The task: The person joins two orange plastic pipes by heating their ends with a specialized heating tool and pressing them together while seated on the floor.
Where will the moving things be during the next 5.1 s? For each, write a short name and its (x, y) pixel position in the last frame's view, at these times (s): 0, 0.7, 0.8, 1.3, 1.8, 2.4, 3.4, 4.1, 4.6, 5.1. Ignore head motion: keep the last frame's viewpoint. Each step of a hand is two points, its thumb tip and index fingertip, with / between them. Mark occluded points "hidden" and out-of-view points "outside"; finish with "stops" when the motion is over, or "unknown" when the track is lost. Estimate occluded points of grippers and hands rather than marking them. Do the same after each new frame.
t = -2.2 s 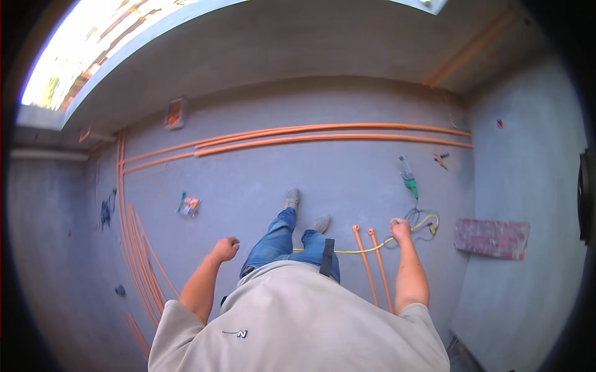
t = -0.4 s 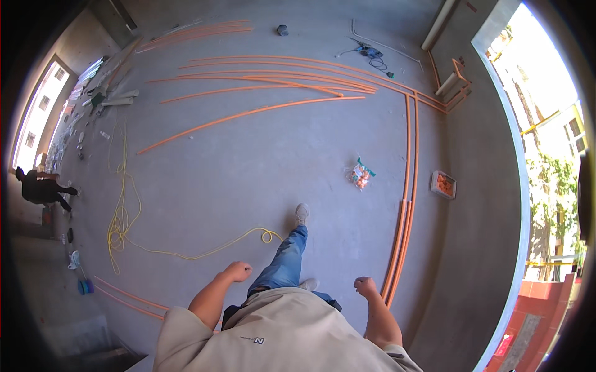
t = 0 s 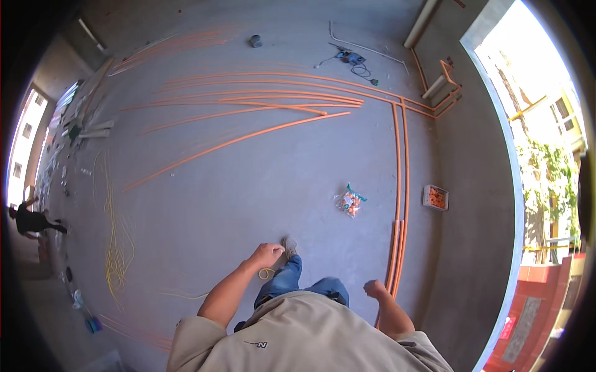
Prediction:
straight orange plastic pipe: (291, 97) (291, 97) (291, 97) (291, 97) (291, 97) (288, 100) (341, 87) (290, 155) (316, 143) (299, 134)
left hand: (279, 250)/(280, 250) (286, 151)/(285, 155) (293, 132)/(293, 135) (309, 107)/(306, 109) (334, 122)/(327, 122) (345, 117)/(339, 118) (258, 128)/(254, 129) (299, 115)/(298, 118) (312, 108)/(312, 112) (343, 149)/(342, 154)
right hand: (365, 289)/(366, 287) (371, 190)/(373, 192) (373, 163)/(373, 166) (359, 103)/(359, 105) (333, 104)/(334, 104) (326, 105)/(327, 104) (375, 75)/(375, 75) (295, 65)/(292, 63) (270, 79)/(264, 82) (256, 99)/(253, 101)

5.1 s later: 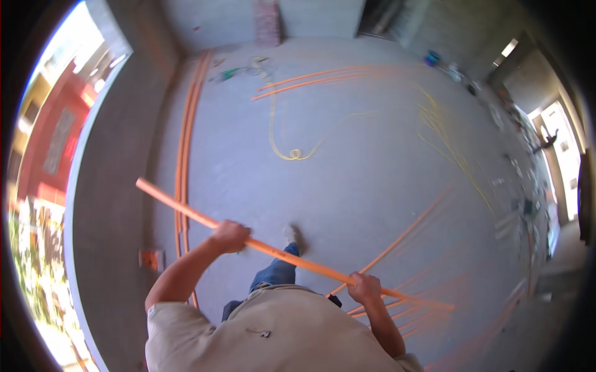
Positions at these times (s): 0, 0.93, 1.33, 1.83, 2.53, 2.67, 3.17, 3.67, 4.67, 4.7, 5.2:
straight orange plastic pipe: (293, 259) (326, 154) (359, 82) (367, 39) (417, 165) (407, 184) (402, 219) (409, 247) (393, 219) (392, 217) (360, 192)
left hand: (243, 241)/(243, 237) (325, 136)/(326, 132) (328, 41)/(329, 52) (378, 36)/(370, 40) (394, 158)/(389, 151) (387, 170)/(384, 163) (392, 199)/(390, 193) (393, 219)/(390, 215) (382, 219)/(380, 217) (382, 219)/(380, 217) (377, 195)/(379, 196)
right hand: (351, 279)/(352, 276) (351, 167)/(350, 168) (360, 119)/(360, 118) (347, 230)/(343, 247) (294, 231)/(293, 232) (293, 248)/(289, 247) (301, 257)/(296, 256) (325, 282)/(320, 282) (345, 311)/(342, 311) (354, 314)/(351, 314) (436, 221)/(440, 216)

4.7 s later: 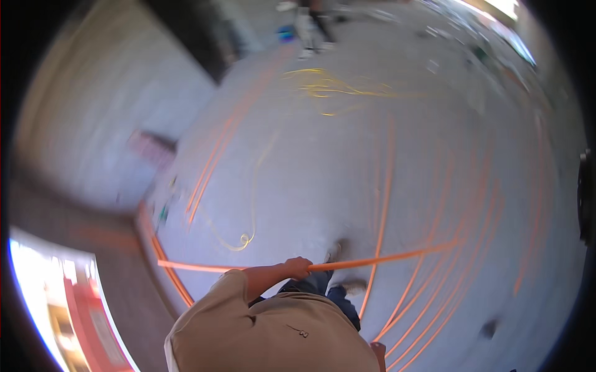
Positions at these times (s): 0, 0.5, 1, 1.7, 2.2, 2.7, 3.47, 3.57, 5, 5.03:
straight orange plastic pipe: (312, 268) (280, 253) (246, 229) (232, 164) (201, 145) (160, 135) (113, 154) (116, 157) (134, 178) (134, 178)
left hand: (309, 272)/(310, 268) (291, 254)/(295, 251) (250, 230)/(249, 225) (229, 210)/(230, 211) (194, 189)/(197, 188) (173, 172)/(175, 174) (114, 150)/(114, 153) (116, 154)/(117, 156) (134, 176)/(137, 177) (134, 176)/(137, 177)
right hand: (370, 341)/(369, 341) (365, 225)/(367, 213) (272, 226)/(278, 220) (241, 163)/(245, 160) (204, 145)/(208, 142) (161, 136)/(165, 134) (129, 157)/(129, 160) (138, 155)/(138, 157) (128, 173)/(129, 178) (128, 174)/(129, 179)

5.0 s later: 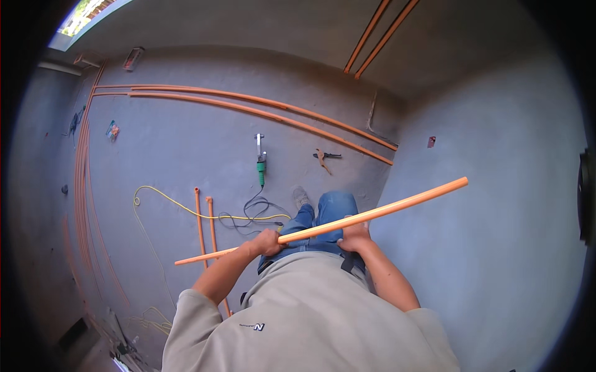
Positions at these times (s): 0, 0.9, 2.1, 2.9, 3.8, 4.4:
straight orange plastic pipe: (303, 234) (275, 159) (233, 199) (247, 129) (237, 119) (249, 116)
orange pipe with elbow fitting: (369, 31) (369, 31) (369, 31) (369, 31) (375, 25) (396, 33)
left hand: (286, 243)/(281, 241) (242, 172)/(242, 172) (202, 194)/(201, 193) (228, 137)/(225, 135) (237, 119)/(234, 120) (250, 121)/(245, 125)
right hand: (341, 240)/(344, 223) (310, 184)/(311, 180) (263, 187)/(267, 190) (294, 123)/(294, 121) (379, 29)/(384, 29) (394, 35)/(395, 37)

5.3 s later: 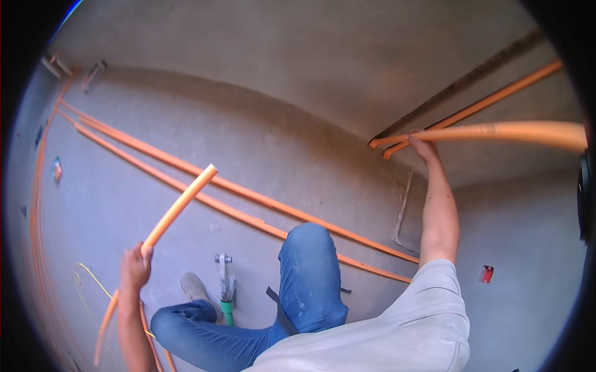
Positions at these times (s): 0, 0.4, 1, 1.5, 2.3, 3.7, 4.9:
straight orange plastic pipe: (144, 249) (143, 241) (154, 231) (157, 241) (172, 238) (168, 234) (174, 239)
orange pipe with elbow fitting: (456, 133) (448, 206) (296, 272) (274, 297) (298, 304) (273, 292) (260, 290)
left hand: (150, 245)/(144, 250) (161, 234)/(154, 239) (164, 238)/(157, 236) (163, 244)/(158, 241) (195, 244)/(191, 238) (253, 283)/(256, 272) (202, 245)/(190, 245)
right hand: (409, 130)/(411, 130) (418, 186)/(416, 189) (305, 294)/(313, 290) (298, 300)/(289, 293) (297, 262)/(309, 257) (272, 234)/(270, 243) (260, 243)/(262, 250)

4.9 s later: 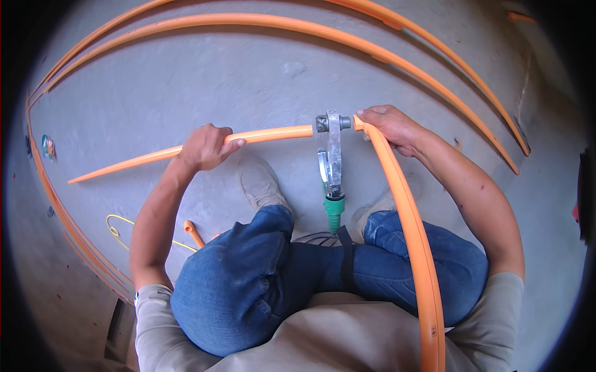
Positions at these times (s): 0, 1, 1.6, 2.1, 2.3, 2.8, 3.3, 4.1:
orange pipe with elbow fitting: (419, 251) (418, 239) (419, 237) (418, 236) (418, 237) (419, 236) (417, 236) (417, 240)
left hand: (246, 138)/(224, 142) (251, 137)/(227, 145) (252, 139)/(227, 148) (263, 137)/(238, 147) (265, 137)/(239, 147) (266, 138)/(240, 145) (265, 139)/(239, 143) (265, 139)/(240, 140)

